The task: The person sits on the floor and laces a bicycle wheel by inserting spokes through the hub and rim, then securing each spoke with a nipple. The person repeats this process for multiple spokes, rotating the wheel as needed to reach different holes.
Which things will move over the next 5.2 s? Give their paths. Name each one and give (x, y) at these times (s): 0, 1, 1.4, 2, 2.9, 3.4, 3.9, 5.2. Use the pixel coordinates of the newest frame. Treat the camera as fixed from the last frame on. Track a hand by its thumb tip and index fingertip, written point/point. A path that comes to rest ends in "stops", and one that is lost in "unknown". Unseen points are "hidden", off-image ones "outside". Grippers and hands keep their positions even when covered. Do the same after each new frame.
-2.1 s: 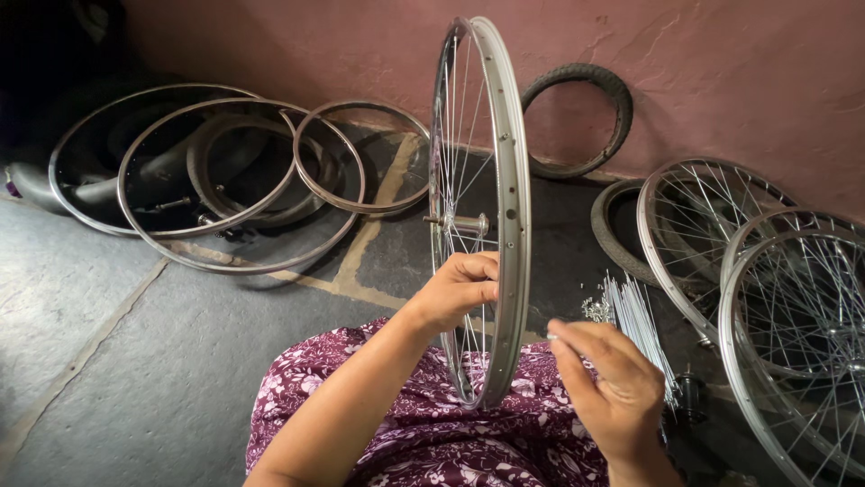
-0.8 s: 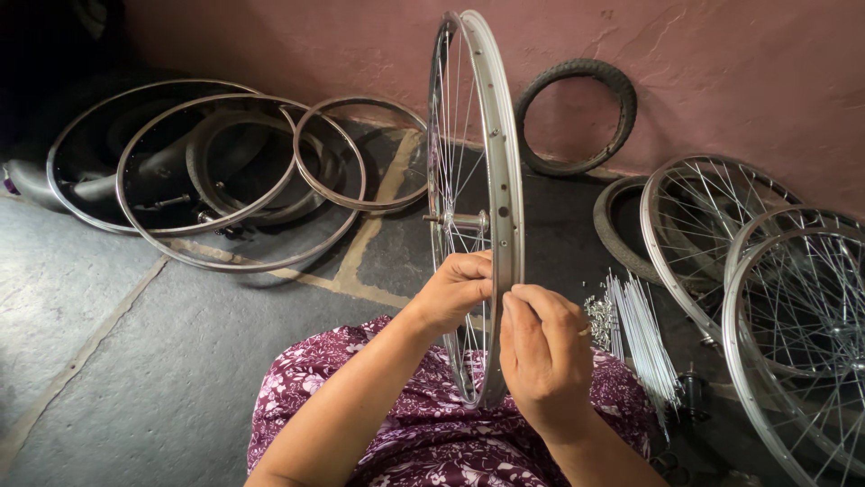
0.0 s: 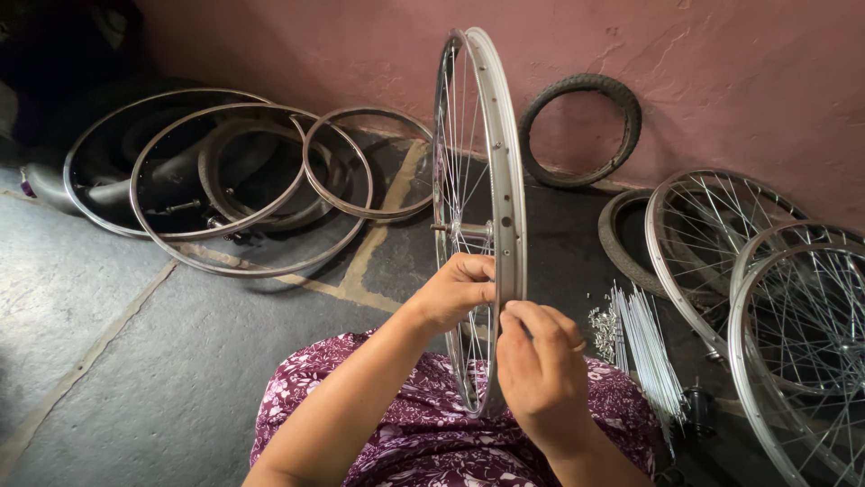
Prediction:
partly laced bicycle wheel: (476, 229) (472, 232) (471, 231) (468, 229) (465, 231) (439, 228) (430, 223) (442, 233)
left hand: (499, 293)/(509, 288) (501, 301)/(507, 313) (500, 300)/(508, 308) (490, 302)/(503, 308) (495, 304)/(500, 314) (477, 365)/(442, 284) (375, 371)/(367, 318) (321, 354)/(306, 264)
right hand: (503, 322)/(504, 310) (503, 371)/(541, 354) (500, 374)/(539, 353) (493, 368)/(490, 361) (490, 367)/(491, 366) (439, 379)/(441, 363) (584, 354)/(589, 339) (666, 374)/(679, 366)

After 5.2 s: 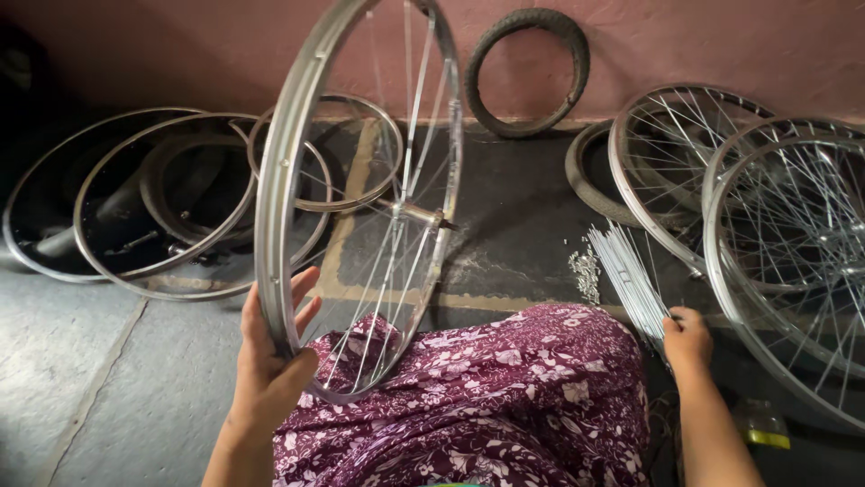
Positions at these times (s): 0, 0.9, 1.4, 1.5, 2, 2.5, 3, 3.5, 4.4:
partly laced bicycle wheel: (403, 210) (371, 209) (374, 212) (376, 212) (378, 211) (382, 208) (406, 210) (406, 224) (403, 227)
thin steel spoke: (657, 281) (497, 220) (491, 227) (491, 227) (496, 227) (460, 234) (415, 210) (415, 220) (341, 185)
left hand: (307, 356)/(266, 271) (244, 351)/(175, 255) (225, 361)/(154, 259) (226, 362)/(157, 260) (237, 365)/(165, 267) (259, 363)/(189, 266) (344, 378)/(289, 298) (327, 211)/(334, 211) (286, 139)/(282, 139)
right hand: (659, 299)/(670, 289) (566, 218)/(548, 221) (551, 222)/(538, 225) (553, 223)/(539, 226) (562, 224)/(545, 226) (519, 243)/(506, 241) (445, 229)/(446, 209) (455, 235)/(447, 218) (448, 243)/(440, 223)

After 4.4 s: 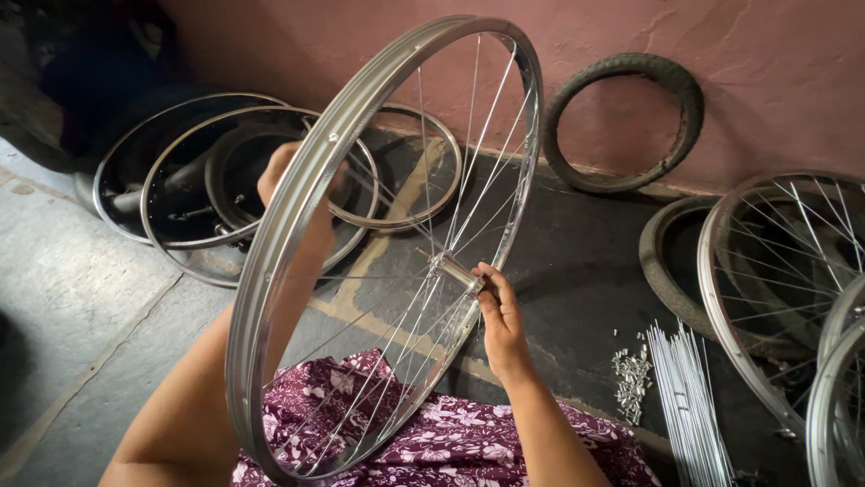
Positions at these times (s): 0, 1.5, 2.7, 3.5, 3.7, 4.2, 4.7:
partly laced bicycle wheel: (439, 262) (437, 259) (438, 266) (429, 259) (430, 255) (437, 251) (472, 248)
thin steel spoke: (374, 211) (369, 268) (336, 273) (342, 271) (376, 295) hidden hidden
left hand: (328, 154)/(326, 152) (209, 273)/(311, 277) (242, 370)/(266, 345) (272, 384)/(314, 342) (313, 365)/(349, 328) (449, 348)/(460, 321) (491, 339)/(525, 330)
right hand: (482, 293)/(480, 268) (471, 291)/(469, 274) (641, 296)/(647, 279) (614, 317)/(615, 328) (610, 307)/(613, 303) outside/(439, 475) (472, 470)/(467, 460)

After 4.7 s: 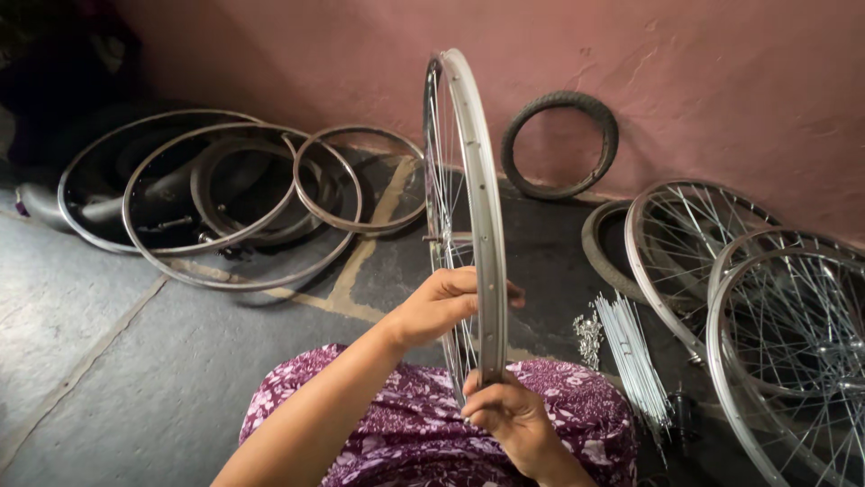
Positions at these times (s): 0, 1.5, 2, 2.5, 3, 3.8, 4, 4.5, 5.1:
left hand: (488, 302)/(512, 294) (506, 289)/(512, 286) (504, 291)/(511, 290) (502, 288)/(510, 289) (501, 289)/(511, 289) (501, 289)/(508, 290) (496, 296)/(505, 291) (498, 292)/(509, 296) (491, 303)/(500, 298)
right hand: (474, 421)/(467, 416) (527, 301)/(523, 284) (513, 299)/(514, 287) (513, 300)/(514, 287) (509, 300)/(510, 287) (503, 309)/(507, 293) (498, 319)/(499, 300) (495, 367)/(528, 336) (476, 386)/(511, 363)

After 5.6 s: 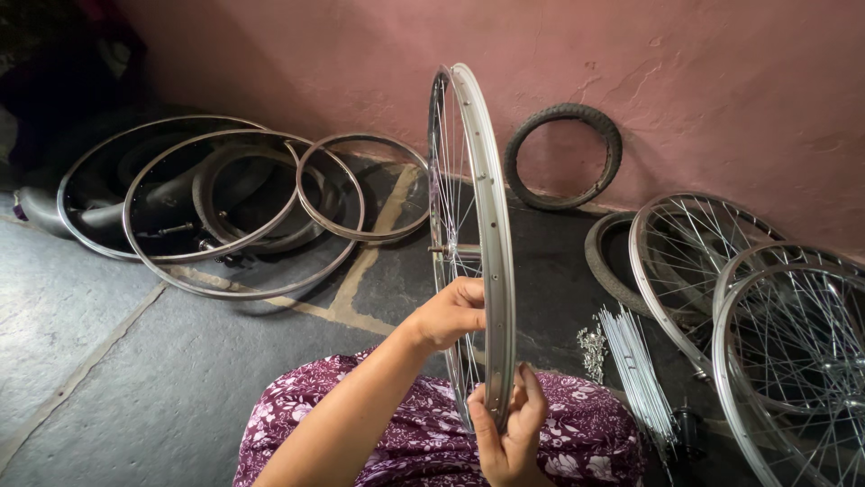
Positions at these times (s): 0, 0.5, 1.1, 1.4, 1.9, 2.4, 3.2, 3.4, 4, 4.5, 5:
partly laced bicycle wheel: (469, 250) (469, 251) (467, 250) (467, 249) (467, 249) (449, 246) (460, 252) (461, 249) (437, 236) (450, 239) (436, 237)
thin steel spoke: hidden hidden hidden hidden hidden hidden hidden hidden hidden (640, 293) (559, 264)
left hand: (497, 323)/(507, 315) (496, 312)/(504, 326) (493, 312)/(514, 319) (482, 327)/(484, 314) (495, 370)/(499, 360) (431, 344)/(434, 297) (378, 339)/(363, 287) (378, 337)/(361, 284) (345, 323)/(324, 273) (358, 309)/(339, 264) (297, 290)/(281, 247)
right hand: (479, 404)/(523, 364) (478, 407)/(519, 364) (484, 405)/(504, 364) (504, 378)/(491, 384) (503, 377)/(485, 377) (456, 396)/(440, 400) (567, 351)/(564, 335) (619, 401)/(632, 393) (638, 405)/(643, 408) (651, 339)/(649, 331) (574, 292)/(569, 286)

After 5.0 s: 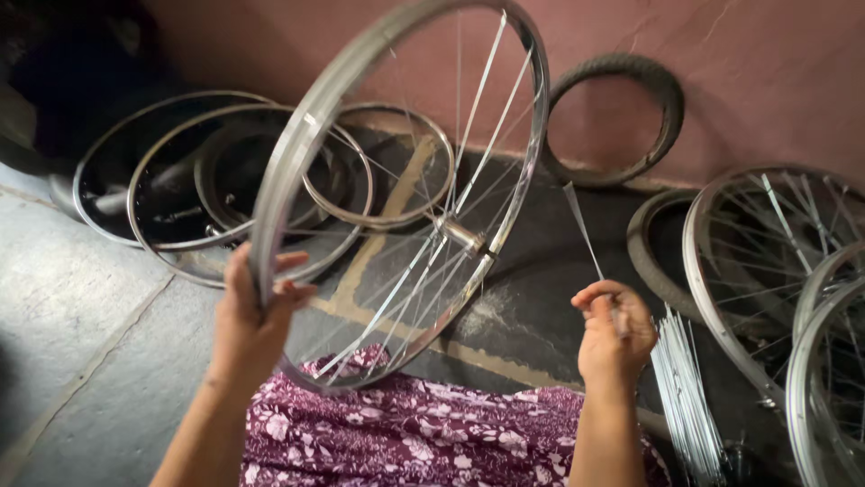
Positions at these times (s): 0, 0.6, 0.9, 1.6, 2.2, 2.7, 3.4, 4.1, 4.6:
partly laced bicycle wheel: (443, 226) (406, 219) (410, 221) (419, 222) (437, 234) (439, 241) (441, 239) (435, 248) (422, 252)
thin steel spoke: (593, 257) (544, 273) (547, 271) (514, 264) (445, 232) (436, 234) (379, 213) (388, 176) (385, 191)
left hand: (287, 286)/(267, 240) (227, 284)/(198, 225) (230, 286)/(203, 226) (254, 288)/(233, 235) (281, 317)/(292, 263) (363, 206)/(367, 204) (296, 190)/(298, 174) (435, 130)/(350, 120) (352, 144)/(369, 121)
right hand: (610, 292)/(604, 284) (612, 291)/(592, 286) (612, 289)/(594, 285) (566, 282)/(551, 276) (476, 254)/(481, 234) (478, 267)/(482, 245) (484, 267)/(482, 246) (475, 273)/(472, 255) (463, 279)/(461, 261)

